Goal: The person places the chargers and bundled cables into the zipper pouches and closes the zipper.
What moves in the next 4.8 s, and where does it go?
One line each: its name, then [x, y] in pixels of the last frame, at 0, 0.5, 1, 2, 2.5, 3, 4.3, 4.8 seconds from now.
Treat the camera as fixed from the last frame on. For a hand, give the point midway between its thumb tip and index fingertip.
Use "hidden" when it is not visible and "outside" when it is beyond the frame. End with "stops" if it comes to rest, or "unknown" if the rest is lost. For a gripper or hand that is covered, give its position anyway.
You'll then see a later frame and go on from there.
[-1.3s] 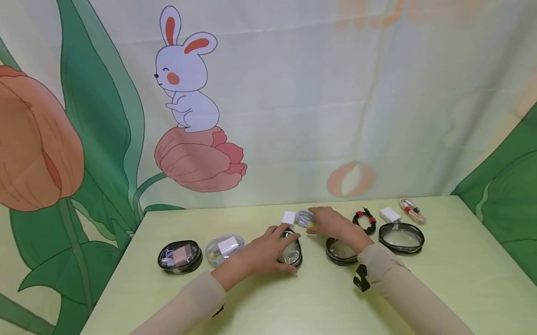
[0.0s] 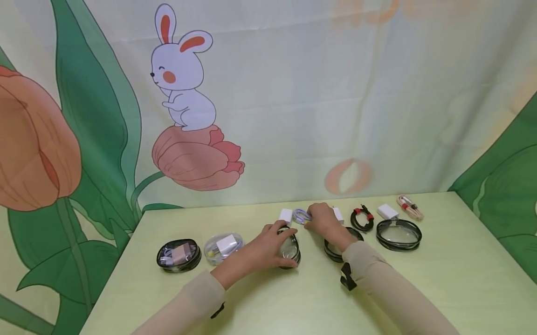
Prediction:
bundled lavender cable with yellow tie: [302, 217] [303, 214] [303, 211] [307, 212] [307, 227] [305, 246] hidden [292, 255]
right hand: [298, 218] [297, 213] [294, 206] [296, 208] [295, 221] [288, 236] [285, 230] [285, 247]

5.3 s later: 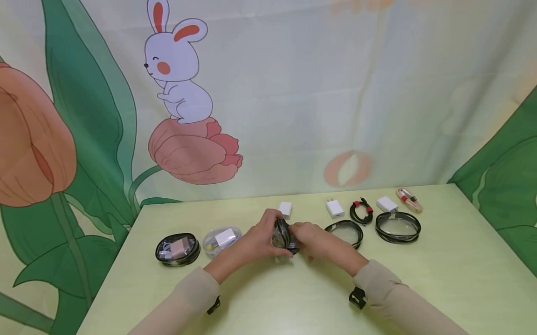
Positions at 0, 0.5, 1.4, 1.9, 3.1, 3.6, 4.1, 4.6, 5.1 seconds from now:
white charger: [285, 208] [285, 208] [285, 208] [285, 208] [285, 208] [288, 206] [293, 202] [291, 214] [290, 229]
right hand: [283, 236] [287, 237] [286, 241] [277, 203] [276, 204] [278, 202] [280, 201] [279, 213] [279, 224]

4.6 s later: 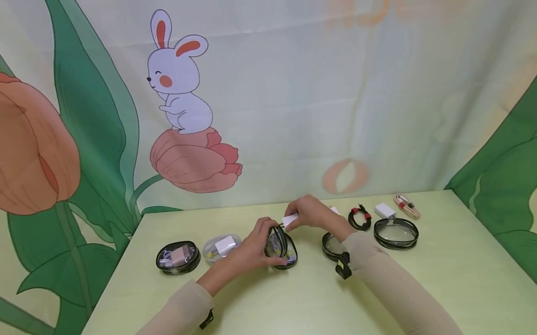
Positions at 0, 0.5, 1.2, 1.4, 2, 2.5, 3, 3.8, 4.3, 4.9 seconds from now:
white charger: [290, 221] [290, 236] [287, 240] [287, 241] [280, 243] stops
left hand: [275, 235] [274, 234] [273, 234] [275, 234] [278, 232] [282, 243] [263, 245] [267, 248] [273, 244] [273, 246]
right hand: [278, 220] [279, 231] [276, 235] [279, 235] [283, 231] [286, 217] [291, 225] [286, 232] [286, 231] [291, 238]

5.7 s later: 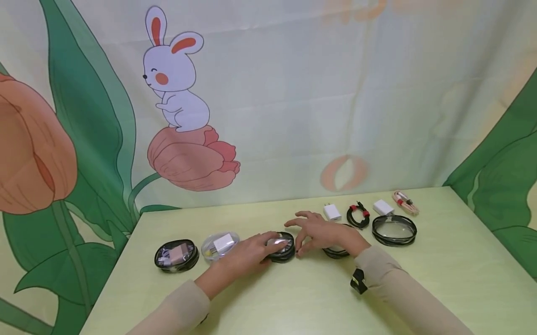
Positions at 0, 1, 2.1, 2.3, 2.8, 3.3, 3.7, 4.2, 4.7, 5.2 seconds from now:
clear zipper pouch with black trim: [278, 247] [274, 240] [276, 237] [275, 236] [274, 240] [274, 240] [274, 240] [275, 244] stops
white charger: [277, 243] hidden hidden hidden [278, 233] [277, 232] [276, 232] hidden hidden hidden
right hand: [289, 245] [286, 231] [283, 236] [282, 232] [283, 227] [284, 237] [285, 242] [284, 234] [288, 244] [286, 239]

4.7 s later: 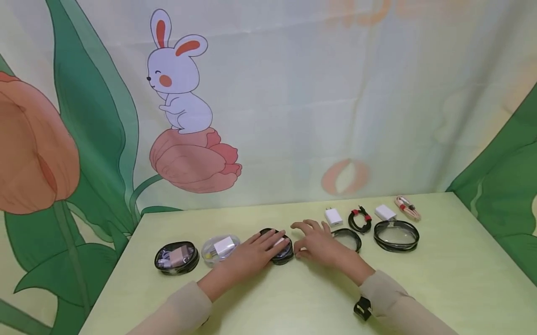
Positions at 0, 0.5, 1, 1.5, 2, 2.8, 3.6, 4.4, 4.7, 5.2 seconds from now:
clear zipper pouch with black trim: [344, 243] [344, 243] [344, 243] [344, 243] [344, 243] [344, 243] [342, 246] [332, 248] stops
left hand: [273, 240] [274, 242] [271, 238] [272, 237] [272, 240] [288, 241] [320, 241] [325, 247] [328, 246] [326, 240]
right hand: [288, 247] [287, 242] [285, 238] [281, 243] [283, 243] [317, 223] [339, 217] stops

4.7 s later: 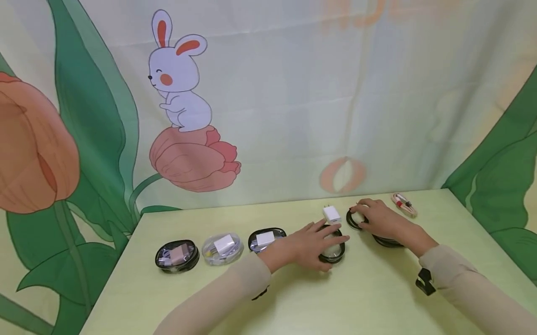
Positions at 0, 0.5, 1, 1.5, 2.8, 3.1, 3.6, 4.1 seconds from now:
right hand: [340, 212] [338, 212] [339, 211] [337, 212] [332, 208] [331, 210] [333, 207] [333, 204]

